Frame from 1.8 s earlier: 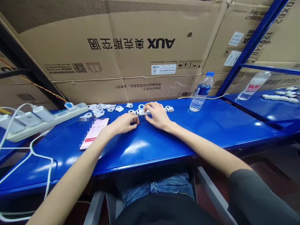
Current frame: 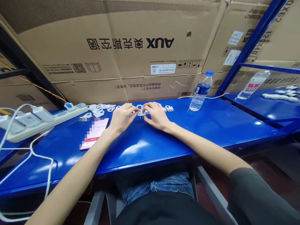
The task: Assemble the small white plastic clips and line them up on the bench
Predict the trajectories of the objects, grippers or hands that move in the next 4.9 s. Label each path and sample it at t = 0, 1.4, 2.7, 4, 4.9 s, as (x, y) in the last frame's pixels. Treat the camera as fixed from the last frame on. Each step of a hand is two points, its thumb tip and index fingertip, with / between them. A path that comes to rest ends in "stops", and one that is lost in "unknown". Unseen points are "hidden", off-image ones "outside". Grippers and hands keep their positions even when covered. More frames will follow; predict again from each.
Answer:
left hand: (138, 111)/(139, 112) (120, 114)/(119, 114) (140, 126)/(136, 115) (111, 126)/(117, 115) (149, 113)/(145, 100)
right hand: (146, 115)/(142, 113) (144, 116)/(141, 111) (151, 121)/(153, 109) (192, 115)/(177, 107) (174, 97)/(164, 87)

